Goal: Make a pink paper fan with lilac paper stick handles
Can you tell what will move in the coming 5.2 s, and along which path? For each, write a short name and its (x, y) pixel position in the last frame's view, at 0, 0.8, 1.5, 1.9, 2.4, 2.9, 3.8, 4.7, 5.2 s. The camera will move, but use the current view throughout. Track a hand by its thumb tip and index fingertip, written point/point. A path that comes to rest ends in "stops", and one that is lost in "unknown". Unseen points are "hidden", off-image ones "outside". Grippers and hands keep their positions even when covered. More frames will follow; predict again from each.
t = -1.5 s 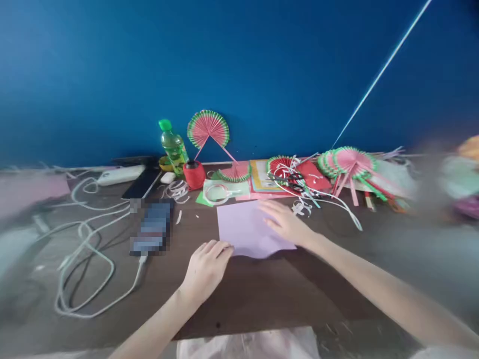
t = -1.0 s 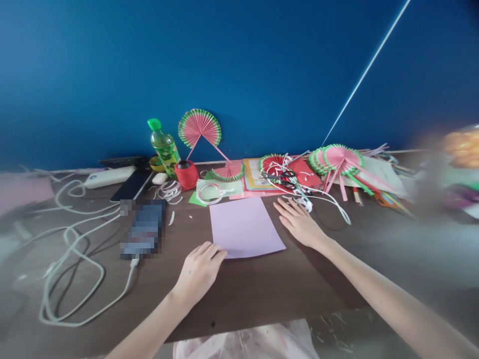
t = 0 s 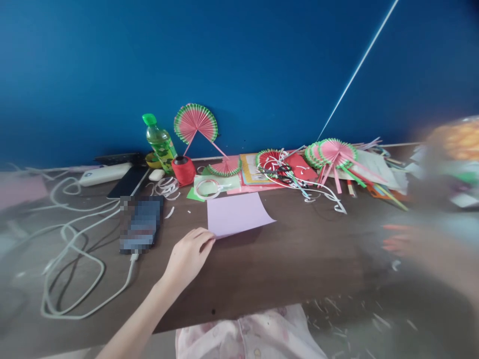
lilac paper sheet: (238, 214) (238, 222) (238, 223) (239, 223) (239, 224) (239, 224) (239, 225) (239, 225) (242, 222)
left hand: (210, 239)/(214, 242) (223, 252)/(222, 254) (228, 251)/(224, 254) (227, 252)/(221, 255) (228, 253)/(222, 256) (228, 253)/(221, 255) (223, 255)/(213, 259) (214, 254)/(210, 253) (212, 248)/(217, 242)
right hand: (389, 236)/(377, 232) (262, 239)/(265, 244) (262, 249)/(265, 247) (260, 245)/(264, 246) (260, 244)/(264, 246) (261, 244)/(265, 246) (260, 245)/(265, 245) (271, 243)/(277, 239) (275, 239)/(276, 236)

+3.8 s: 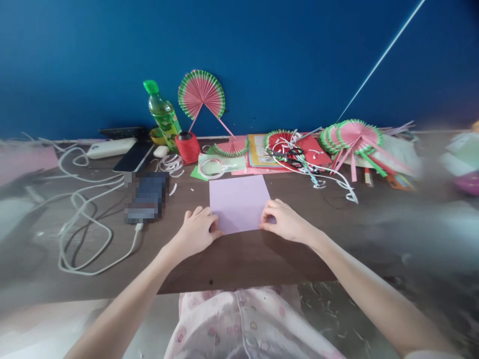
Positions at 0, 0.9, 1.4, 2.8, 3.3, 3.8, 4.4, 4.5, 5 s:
lilac paper sheet: (240, 204) (240, 205) (243, 202) (244, 201) (231, 203) (235, 201) stops
left hand: (222, 232)/(212, 235) (213, 231)/(209, 229) (212, 225)/(217, 219) (233, 250)/(240, 229) (210, 242)/(218, 231) (217, 228)/(219, 233) (219, 223)/(221, 229) (219, 224)/(221, 229) (218, 220)/(220, 224)
right hand: (260, 226)/(265, 226) (272, 225)/(278, 221) (276, 222)/(277, 219) (278, 241)/(263, 228) (274, 235)/(268, 231) (265, 229)/(264, 229) (258, 226)/(259, 226) (256, 225)/(257, 226) (258, 217)/(259, 224)

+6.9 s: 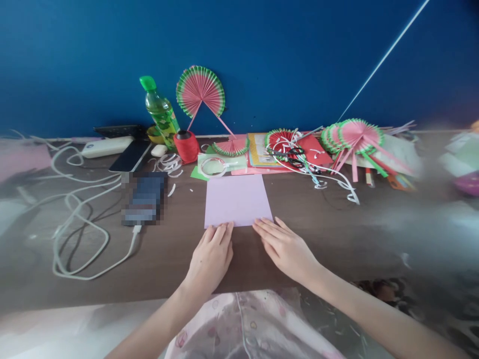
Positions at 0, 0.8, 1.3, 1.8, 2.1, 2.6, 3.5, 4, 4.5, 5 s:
left hand: (228, 241)/(233, 224) (208, 226)/(209, 231) (208, 221)/(208, 226) (207, 222)/(218, 220) (218, 233)/(226, 232) (231, 239)/(235, 221) (210, 224)/(210, 230) (208, 217)/(210, 222) (207, 217)/(215, 214) (232, 236)/(237, 216)
right hand: (266, 237)/(253, 225) (263, 223)/(266, 226) (264, 216)/(266, 223) (264, 217)/(256, 214) (262, 223)/(239, 221) (250, 235)/(240, 222) (264, 219)/(269, 224) (263, 214)/(268, 219) (264, 214)/(264, 210) (250, 228)/(241, 220)

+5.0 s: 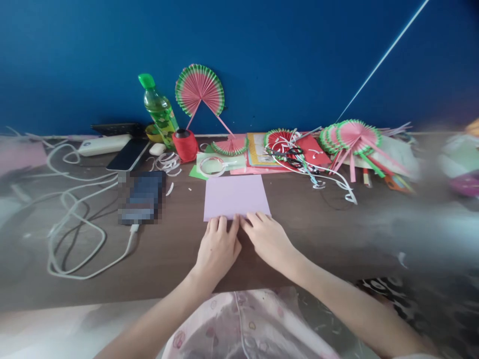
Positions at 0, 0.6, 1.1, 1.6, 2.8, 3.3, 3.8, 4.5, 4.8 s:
left hand: (231, 235)/(235, 216) (212, 233)/(216, 220) (208, 217)/(209, 223) (207, 214)/(210, 218) (225, 232)/(229, 219) (206, 219)/(208, 224) (207, 212)/(209, 217) stops
right hand: (249, 228)/(239, 219) (272, 227)/(259, 219) (265, 217)/(267, 223) (265, 213)/(266, 216) (271, 223)/(259, 216) (264, 216)/(269, 222) (264, 210)/(268, 214) (260, 214)/(262, 215) (260, 208)/(262, 213)

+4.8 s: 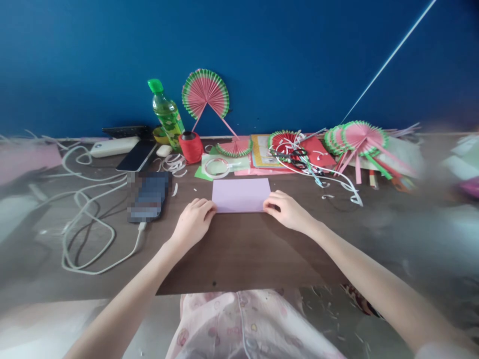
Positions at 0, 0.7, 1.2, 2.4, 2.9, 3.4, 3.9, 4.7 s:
left hand: (213, 210)/(215, 215) (224, 220)/(230, 219) (235, 224)/(237, 211) (211, 205)/(215, 208) (215, 207)/(215, 210) (216, 204)/(216, 207) (214, 206)/(214, 211) (211, 204)/(215, 209)
right hand: (265, 208)/(266, 213) (264, 211)/(243, 212) (255, 219)/(246, 212) (262, 203)/(266, 205) (261, 206)/(265, 207) (262, 202)/(267, 205) (262, 202)/(266, 203) (261, 198)/(265, 197)

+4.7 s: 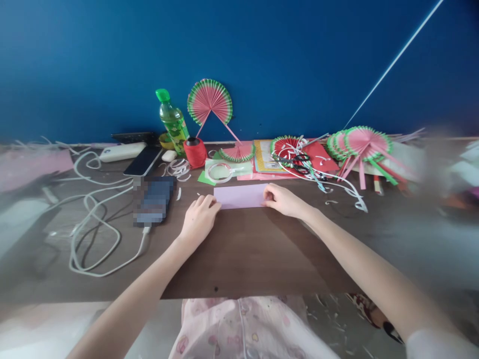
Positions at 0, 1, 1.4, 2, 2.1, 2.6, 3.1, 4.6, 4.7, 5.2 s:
left hand: (214, 208)/(218, 213) (215, 202)/(218, 205) (218, 203)/(218, 206) (217, 199)/(221, 200) (221, 204)/(228, 205) (233, 217)/(235, 200) (225, 212)/(228, 205) (223, 195)/(226, 197) (222, 195)/(226, 198) (224, 205)/(228, 201)
right hand: (264, 203)/(268, 202) (264, 200)/(267, 200) (264, 203)/(267, 203) (264, 198)/(262, 194) (264, 197)/(257, 195) (246, 210)/(240, 202) (264, 205)/(258, 205) (261, 194)/(265, 196) (261, 194)/(265, 195) (263, 197)/(253, 199)

